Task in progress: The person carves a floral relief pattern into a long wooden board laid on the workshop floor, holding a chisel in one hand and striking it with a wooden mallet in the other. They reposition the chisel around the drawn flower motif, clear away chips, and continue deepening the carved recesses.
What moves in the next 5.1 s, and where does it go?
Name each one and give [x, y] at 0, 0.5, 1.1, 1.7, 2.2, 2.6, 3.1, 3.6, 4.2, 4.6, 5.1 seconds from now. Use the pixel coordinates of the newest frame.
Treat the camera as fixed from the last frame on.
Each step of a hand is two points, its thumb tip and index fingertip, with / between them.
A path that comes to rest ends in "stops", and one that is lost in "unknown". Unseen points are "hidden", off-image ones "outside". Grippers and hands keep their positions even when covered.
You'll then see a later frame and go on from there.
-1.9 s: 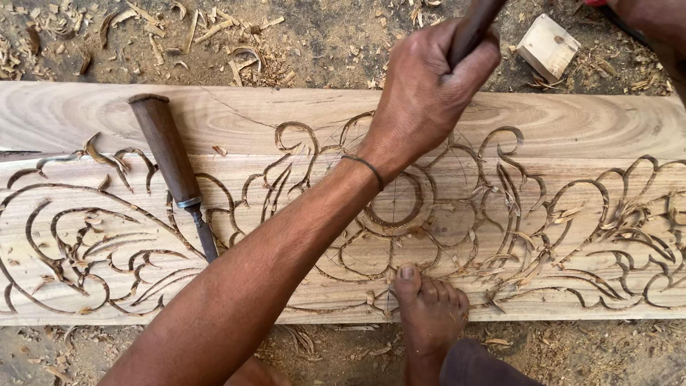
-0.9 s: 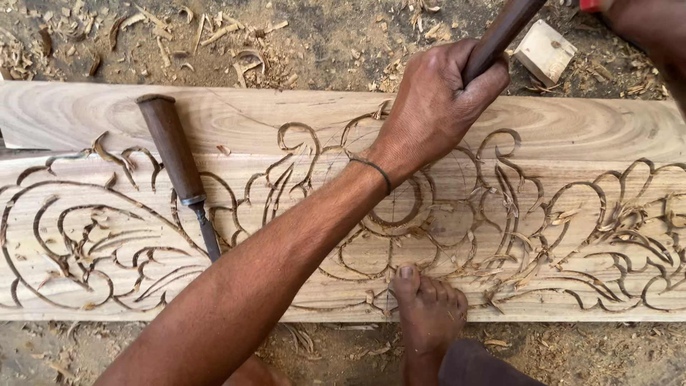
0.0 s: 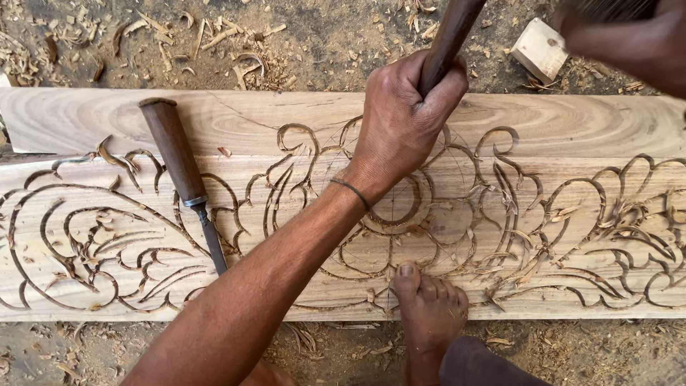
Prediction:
wooden-handled chisel: [437, 64] [419, 44] [445, 51] [435, 47] [432, 57] [411, 61] [399, 57] [441, 59] [440, 65] [409, 73] [417, 74]
dark wooden block mallet: [607, 10] [661, 105] [662, 82] [658, 67] [600, 8] hidden hidden hidden hidden hidden hidden
left hand: [460, 68]/[457, 89] [445, 39]/[443, 70] [471, 51]/[465, 70] [460, 47]/[456, 74] [461, 56]/[454, 83] [436, 57]/[426, 94] [423, 46]/[426, 79] [464, 54]/[463, 69] [461, 63]/[458, 79] [431, 64]/[431, 88] [443, 66]/[445, 78]

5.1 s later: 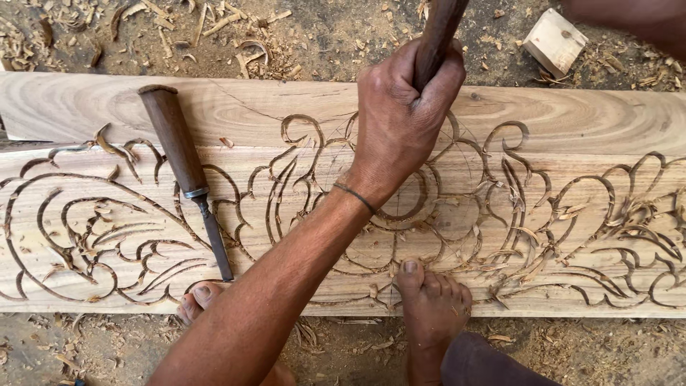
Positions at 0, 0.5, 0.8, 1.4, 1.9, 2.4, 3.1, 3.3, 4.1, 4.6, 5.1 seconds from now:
wooden-handled chisel: [428, 64] [422, 64] [419, 72] [415, 50] [418, 57] [418, 50] [387, 63] [375, 60] [406, 72] [402, 78] [396, 83]
dark wooden block mallet: hidden outside outside outside outside outside outside outside [511, 3] [521, 6] [573, 4]
left hand: [456, 57]/[457, 70] [448, 58]/[450, 72] [443, 68]/[444, 81] [445, 35]/[440, 72] [441, 48]/[439, 80] [450, 40]/[439, 77] [412, 54]/[413, 87] [405, 47]/[407, 87] [431, 59]/[434, 75] [429, 75]/[431, 96] [426, 67]/[422, 99]

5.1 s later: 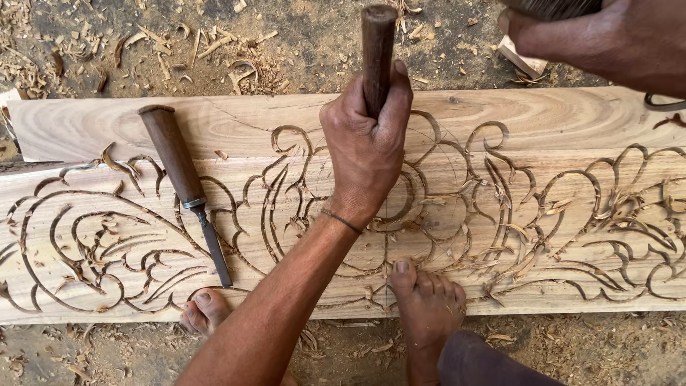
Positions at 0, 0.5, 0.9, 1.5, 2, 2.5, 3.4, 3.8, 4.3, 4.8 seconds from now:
wooden-handled chisel: [375, 91] [386, 95] [380, 112] [385, 109] [383, 125] [367, 116] [382, 139] [362, 168] [384, 165] [388, 144]
dark wooden block mallet: [552, 7] [461, 16] [512, 17] [458, 20] [451, 29] [528, 15] [440, 43] [491, 21] [467, 36] [496, 10]
left hand: [401, 75]/[401, 105] [410, 90]/[413, 94] [405, 96]/[409, 110] [415, 92]/[412, 106] [411, 106]/[409, 122] [400, 90]/[397, 124] [415, 118]/[409, 137] [382, 198]/[383, 192] [377, 207]/[388, 200] [378, 189]/[384, 194]
right hand: [401, 278]/[410, 270] [399, 279]/[403, 265] [400, 276]/[405, 266] [396, 276]/[409, 274] [393, 278]/[399, 262] [389, 276]/[397, 257] [386, 273]/[401, 258] [388, 270]/[398, 264] [393, 261]/[403, 266] [391, 265]/[404, 259]

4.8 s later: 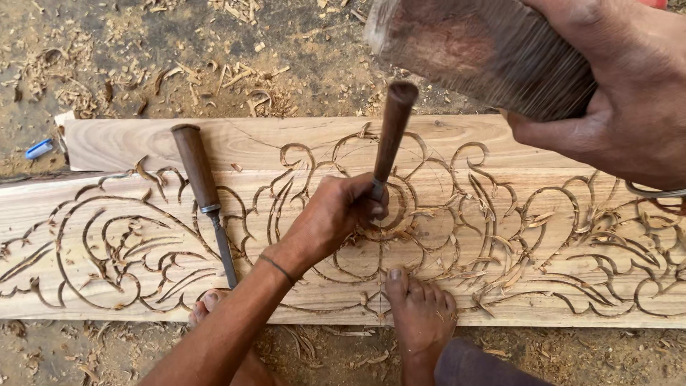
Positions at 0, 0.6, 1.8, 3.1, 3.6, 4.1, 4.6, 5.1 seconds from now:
wooden-handled chisel: [384, 163] [399, 170] [409, 177] [426, 168] [410, 163] [424, 173] [419, 173] [428, 163]
dark wooden block mallet: [482, 51] [502, 64] [574, 60] [604, 49] [605, 52] [592, 63] [524, 103] [577, 62]
left hand: [375, 204]/[380, 208] [381, 211]/[381, 218] [382, 207]/[381, 217] [386, 200]/[381, 214] [382, 199]/[381, 208] [384, 203]/[379, 211] [385, 204]/[377, 216] [391, 191]/[381, 207]
right hand: [390, 283]/[404, 278] [395, 282]/[408, 287] [400, 281]/[404, 273] [405, 271]/[413, 286] [401, 281]/[412, 279] [406, 285]/[415, 275] [512, 173]/[514, 89] [559, 149]/[577, 85]

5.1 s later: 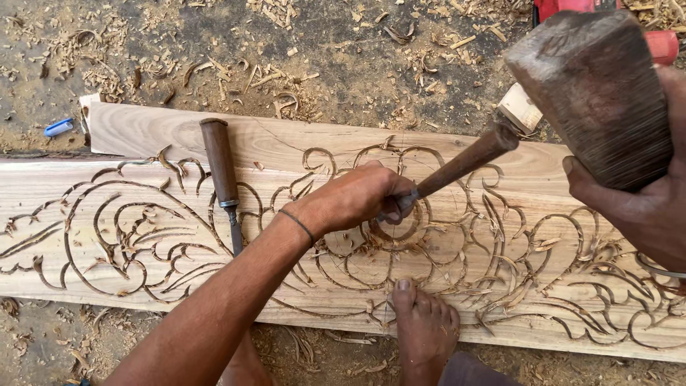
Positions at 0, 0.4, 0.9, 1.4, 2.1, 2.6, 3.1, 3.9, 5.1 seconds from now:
wooden-handled chisel: [442, 179] [451, 187] [451, 188] [446, 195] [441, 184] [443, 194] [430, 197] [427, 187] [316, 143]
dark wooden block mallet: [595, 99] [573, 122] [568, 129] [631, 107] [626, 102] [625, 101] [608, 123] [594, 122] [507, 173]
left hand: [403, 203]/[392, 218] [411, 208]/[398, 218] [408, 209]/[393, 218] [402, 214]/[395, 223] [395, 208]/[389, 214] [404, 215]/[397, 228] [391, 215]/[389, 225] [396, 218]/[393, 227] [365, 168]/[370, 160]
right hand: [571, 178]/[594, 120] [570, 184]/[584, 120] [569, 184]/[598, 103] [565, 196]/[595, 121] [577, 180]/[613, 145] [566, 177]/[631, 112] [560, 197]/[612, 120] [570, 178]/[606, 106] [512, 225]/[537, 155]

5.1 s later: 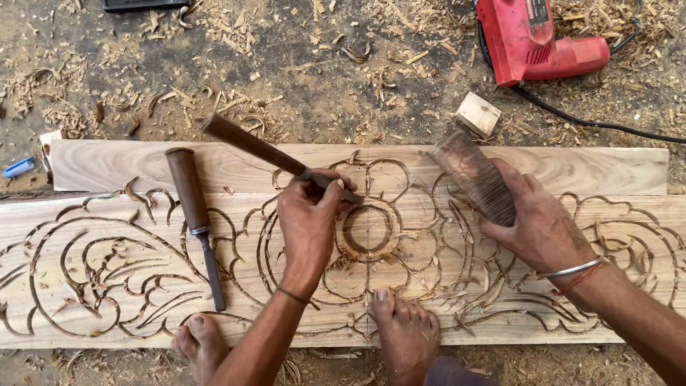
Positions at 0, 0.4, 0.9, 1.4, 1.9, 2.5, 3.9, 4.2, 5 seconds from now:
wooden-handled chisel: [286, 163] [273, 170] [285, 198] [287, 204] [290, 195] [300, 176] [281, 200] [288, 200] [299, 182]
dark wooden block mallet: [474, 177] [476, 181] [351, 48] [174, 135] [216, 149] [206, 112] [162, 111] [195, 164] [213, 133]
left hand: [337, 184]/[341, 175] [325, 182]/[326, 175] [335, 198]/[335, 188] [338, 201]/[340, 192] [340, 197]/[342, 189] [348, 192]/[351, 184] [333, 200]/[335, 191] [337, 201]/[339, 194] [348, 194]/[349, 185]
right hand: [483, 226]/[499, 158] [487, 229]/[491, 157] [430, 114]/[382, 7] [384, 295]/[387, 276] [391, 303]/[392, 286] [384, 304]/[392, 291] stops

